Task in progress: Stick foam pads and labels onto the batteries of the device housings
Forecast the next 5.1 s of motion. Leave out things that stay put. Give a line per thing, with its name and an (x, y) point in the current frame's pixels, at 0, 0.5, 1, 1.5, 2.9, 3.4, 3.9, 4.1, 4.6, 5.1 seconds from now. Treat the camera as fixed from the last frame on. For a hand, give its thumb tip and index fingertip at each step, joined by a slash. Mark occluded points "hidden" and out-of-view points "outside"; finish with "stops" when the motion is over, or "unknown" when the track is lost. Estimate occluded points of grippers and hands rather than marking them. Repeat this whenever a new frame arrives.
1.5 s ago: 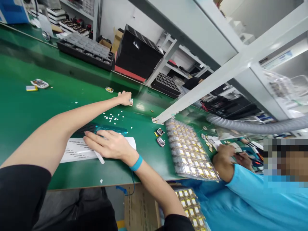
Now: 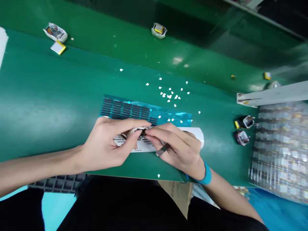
white device housing with yellow-edged battery: (139, 132) (140, 135) (142, 143) (141, 141) (143, 135) (145, 138) (144, 132) (144, 133) (140, 136) (143, 145)
metal tweezers: (162, 150) (175, 147) (176, 152) (171, 153) (170, 135) (180, 133) (161, 152) (158, 160) (151, 160) (165, 134)
left hand: (140, 129)/(153, 129) (145, 135)/(153, 135) (154, 141)/(153, 140) (148, 139)/(151, 139) (141, 137)/(152, 130) (141, 137)/(157, 135) (139, 132)/(152, 126) (142, 134)/(153, 129) (142, 133)/(145, 133) (145, 140)/(143, 143)
right hand: (151, 135)/(145, 133) (156, 132)/(151, 132) (159, 135)/(150, 132) (157, 135)/(149, 132) (153, 136)/(153, 136) (156, 135)/(158, 136) (169, 137)/(157, 129) (166, 142)/(152, 131) (155, 145)/(144, 131) (146, 137)/(147, 140)

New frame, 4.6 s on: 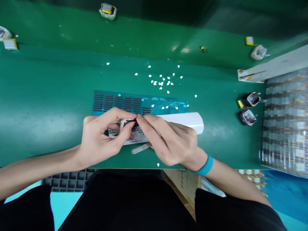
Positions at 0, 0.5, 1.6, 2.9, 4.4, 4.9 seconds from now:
white device housing with yellow-edged battery: (129, 125) hidden (146, 141) (138, 118) (141, 115) (147, 126)
metal tweezers: (143, 148) (155, 121) (184, 128) (176, 115) (180, 108) (182, 129)
left hand: (132, 123)/(134, 122) (135, 130)/(132, 132) (139, 141)/(140, 141) (138, 135)/(151, 115) (130, 116)/(134, 115) (137, 125)/(142, 124)
right hand: (146, 134)/(134, 121) (135, 126)/(138, 129) (177, 123)/(169, 128) (168, 110)/(154, 119) (166, 110)/(156, 111) (168, 113)/(155, 109)

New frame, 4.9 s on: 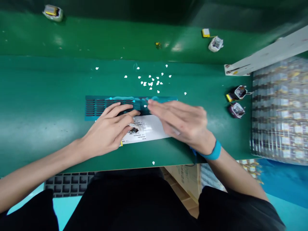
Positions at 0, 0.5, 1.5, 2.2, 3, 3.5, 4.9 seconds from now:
white device housing with yellow-edged battery: (133, 128) hidden hidden hidden (73, 65) (43, 15) (43, 15)
metal tweezers: (171, 127) (176, 125) (142, 148) (138, 153) (152, 144) (186, 124) (166, 143)
black foam pad strip: hidden (135, 88) (115, 119) hidden hidden hidden hidden
left hand: (130, 126)/(135, 125) (99, 94)/(101, 98) (118, 110)/(107, 117) (120, 111)/(110, 115) (95, 75)/(75, 56) (123, 134)/(134, 125) (124, 138)/(128, 140)
right hand: (158, 113)/(143, 110) (160, 119)/(150, 108) (134, 140)/(126, 137) (132, 143)/(123, 141) (142, 135)/(133, 133) (162, 122)/(148, 118) (140, 140)/(143, 136)

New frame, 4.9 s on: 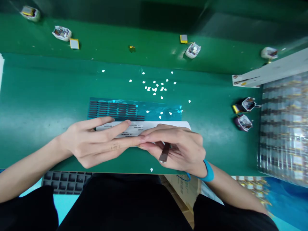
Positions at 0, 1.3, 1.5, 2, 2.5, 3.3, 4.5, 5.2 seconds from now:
white device housing with yellow-edged battery: (193, 50) (193, 50) (193, 50) (193, 50) (193, 50) (193, 50) (156, 43) (142, 122)
metal tweezers: (165, 151) (159, 156) (162, 157) (160, 157) (160, 154) (160, 162) (176, 138) (167, 127)
left hand: (124, 142)/(127, 144) (118, 145)/(125, 147) (120, 146)/(126, 147) (118, 145)/(126, 147) (119, 146)/(124, 147) (119, 148)/(124, 147) (151, 64)/(152, 41) (140, 128)/(144, 123)
right hand: (139, 145)/(142, 142) (144, 142)/(137, 142) (145, 142)/(139, 144) (146, 141)/(139, 143) (143, 142)/(137, 140) (144, 145)/(138, 148) (164, 122)/(157, 127) (141, 133)/(148, 136)

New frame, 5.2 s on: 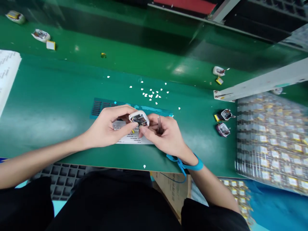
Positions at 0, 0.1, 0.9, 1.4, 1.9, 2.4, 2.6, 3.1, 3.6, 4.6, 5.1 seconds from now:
white device housing with yellow-edged battery: (139, 119) (138, 118) (131, 120) (128, 119) (131, 123) (129, 119) (130, 118) (132, 122) (131, 125) (134, 128) (133, 124)
metal tweezers: (159, 125) (157, 126) (152, 137) (153, 132) (151, 134) (165, 115) (159, 121) (147, 137) (150, 144) (157, 127) (160, 119)
left hand: (138, 124)/(141, 120) (136, 122)/(135, 122) (133, 123)/(141, 119) (135, 121)/(139, 120) (138, 127)/(140, 126) (134, 122)/(138, 119) (133, 122)/(137, 118) (133, 126)/(135, 119) (132, 127)/(131, 128) (137, 130)/(136, 129) (135, 126)/(135, 125)
right hand: (138, 129)/(143, 133) (139, 126)/(144, 129) (141, 126)/(136, 121) (141, 125)/(137, 122) (148, 121)/(140, 118) (164, 108)/(156, 94) (156, 113)/(147, 98) (150, 127)/(138, 118) (144, 128)/(133, 120) (155, 115)/(144, 124) (148, 120)/(157, 136)

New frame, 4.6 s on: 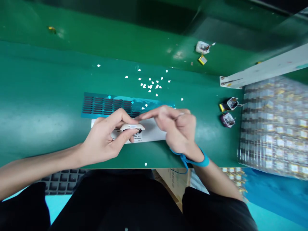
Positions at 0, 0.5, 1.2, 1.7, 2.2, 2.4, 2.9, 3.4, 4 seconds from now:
white device housing with yellow-edged battery: (132, 129) (129, 123) (130, 122) (131, 122) (130, 124) (131, 129) (132, 134) (132, 134) (133, 136)
metal tweezers: (159, 124) (162, 115) (153, 113) (155, 111) (170, 105) (170, 110) (160, 111) (160, 111) (163, 112)
small white label: hidden hidden hidden hidden (143, 129) (137, 134) (130, 132) stops
left hand: (136, 129)/(135, 127) (134, 123)/(133, 122) (134, 123)/(135, 122) (134, 123)/(135, 123) (131, 125)/(136, 123) (134, 133)/(140, 132) (134, 138)/(139, 138) (133, 138)/(140, 140) (133, 135)/(136, 143)
right hand: (156, 111)/(143, 121) (149, 117)/(159, 133) (138, 119)/(143, 131) (142, 112)/(146, 128) (160, 100)/(153, 118) (159, 106)/(150, 123) (147, 109)/(144, 125) (146, 110)/(145, 124) (147, 112)/(144, 126)

